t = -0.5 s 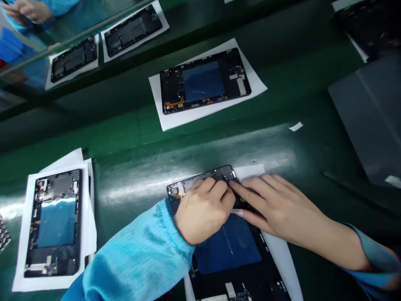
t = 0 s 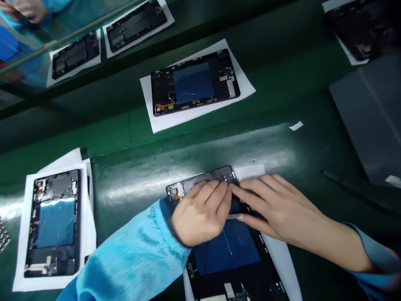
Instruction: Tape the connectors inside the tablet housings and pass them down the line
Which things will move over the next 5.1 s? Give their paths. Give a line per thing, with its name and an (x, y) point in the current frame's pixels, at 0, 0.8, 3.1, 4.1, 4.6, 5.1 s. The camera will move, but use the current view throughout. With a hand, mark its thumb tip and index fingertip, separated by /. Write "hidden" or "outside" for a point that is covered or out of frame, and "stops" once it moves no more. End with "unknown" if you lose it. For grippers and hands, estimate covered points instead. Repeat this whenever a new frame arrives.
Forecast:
black tablet housing on white paper: (229, 242) (229, 242) hidden (38, 226) stops
black tablet housing on white paper: (194, 83) (194, 83) (145, 109) (226, 229) (233, 240) (231, 235)
white tape strip: hidden hidden hidden outside outside (255, 221)
right hand: (240, 211)/(231, 187) (242, 191)/(234, 185) (174, 127)/(174, 116) outside/(243, 282) outside (257, 216)/(247, 206)

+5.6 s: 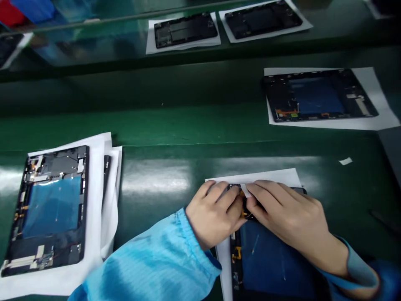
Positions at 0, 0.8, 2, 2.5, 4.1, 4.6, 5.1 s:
white tape strip: hidden hidden (284, 260) (254, 235) (249, 213) (245, 210) hidden
white tape strip: hidden hidden hidden hidden hidden outside (298, 233)
left hand: (251, 217)/(242, 199) (248, 215)/(243, 200) (248, 228)/(244, 214) (243, 229)/(246, 216) (235, 226)/(246, 219) (231, 217)/(245, 211) (297, 228)/(273, 214)
right hand: (254, 193)/(250, 189) (255, 200)/(247, 195) (306, 274)/(294, 254) (258, 229)/(247, 201) unknown

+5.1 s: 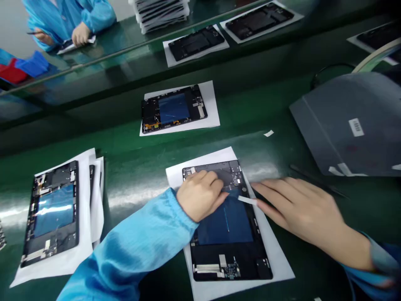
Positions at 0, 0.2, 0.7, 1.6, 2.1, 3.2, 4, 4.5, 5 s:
white tape strip: (247, 200) (239, 203) (239, 207) (241, 197) (235, 209) (240, 199) (238, 202) stops
left hand: (228, 191)/(217, 187) (233, 183)/(227, 186) (236, 176)/(235, 180) (236, 183)/(233, 184) (238, 177)/(239, 182) (231, 194)/(237, 189) (232, 195)/(233, 187) (237, 200)/(237, 187) (237, 200)/(232, 189)
right hand: (269, 208)/(262, 193) (244, 195)/(242, 181) (247, 202)/(236, 189) (246, 197)/(241, 179) (242, 202)/(235, 188) (244, 196)/(237, 183) (242, 199)/(236, 184) stops

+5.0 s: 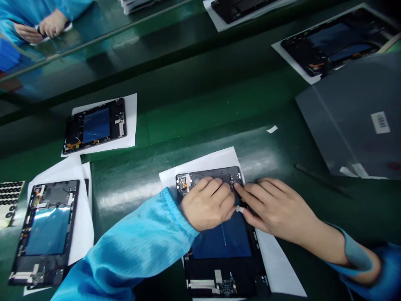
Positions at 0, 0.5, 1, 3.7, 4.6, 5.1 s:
black tablet housing on white paper: (96, 125) (96, 125) (96, 125) (174, 156) (205, 209) (227, 248)
white tape strip: (239, 209) (239, 209) (239, 187) hidden hidden hidden
white tape strip: hidden hidden hidden hidden outside (228, 212)
left hand: (237, 205)/(232, 193) (236, 204)/(236, 192) (237, 204)/(236, 190) (167, 228)/(163, 205) unknown
right hand: (242, 205)/(236, 187) (241, 206)/(236, 187) (250, 192)/(244, 185) (183, 196)/(177, 198) outside (245, 217)/(238, 213)

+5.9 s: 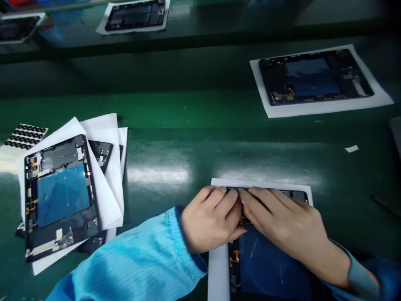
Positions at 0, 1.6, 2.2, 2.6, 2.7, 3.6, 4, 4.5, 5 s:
white tape strip: hidden (281, 266) (249, 240) (261, 231) (253, 221) (244, 219) (244, 215) (242, 209) hidden
white tape strip: hidden hidden hidden hidden hidden hidden hidden outside (319, 235)
left hand: (251, 230)/(240, 202) (245, 238)/(240, 216) (248, 266)/(244, 220) (238, 230)/(245, 216) (237, 227)/(246, 216) (241, 232)/(247, 217) (235, 239)/(244, 223) (224, 219)/(238, 214) (303, 241)/(280, 222)
right hand: (253, 200)/(244, 194) (309, 270)/(301, 248) (256, 234)/(248, 204) (274, 231)/(261, 219) (278, 238)/(258, 227) (273, 224)/(251, 221) (269, 232)/(249, 220) outside (351, 255)/(348, 244)

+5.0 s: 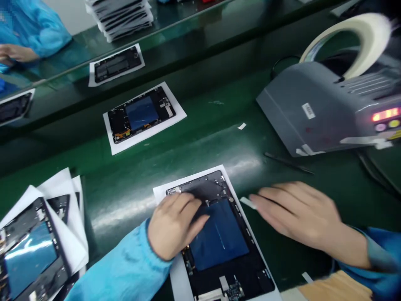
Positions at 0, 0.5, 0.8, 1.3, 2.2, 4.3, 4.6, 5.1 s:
black tablet housing on white paper: (216, 238) (216, 238) (216, 238) (216, 238) (216, 238) (211, 221) (42, 263) (31, 265)
black tablet housing on white paper: (141, 114) (141, 114) (141, 114) (141, 114) (141, 114) (141, 114) (134, 138) (126, 170)
white tape strip: (248, 202) (233, 219) (232, 216) (233, 223) (228, 214) hidden hidden hidden
left hand: (206, 214)/(201, 206) (226, 197)/(220, 195) (233, 187)/(223, 192) (221, 196)/(217, 195) (219, 194)/(220, 195) (192, 237)/(185, 239) outside/(13, 252) unknown
right hand: (272, 208)/(260, 201) (238, 212)/(231, 191) (238, 209)/(234, 192) (237, 215)/(227, 196) (235, 208)/(226, 188) unknown

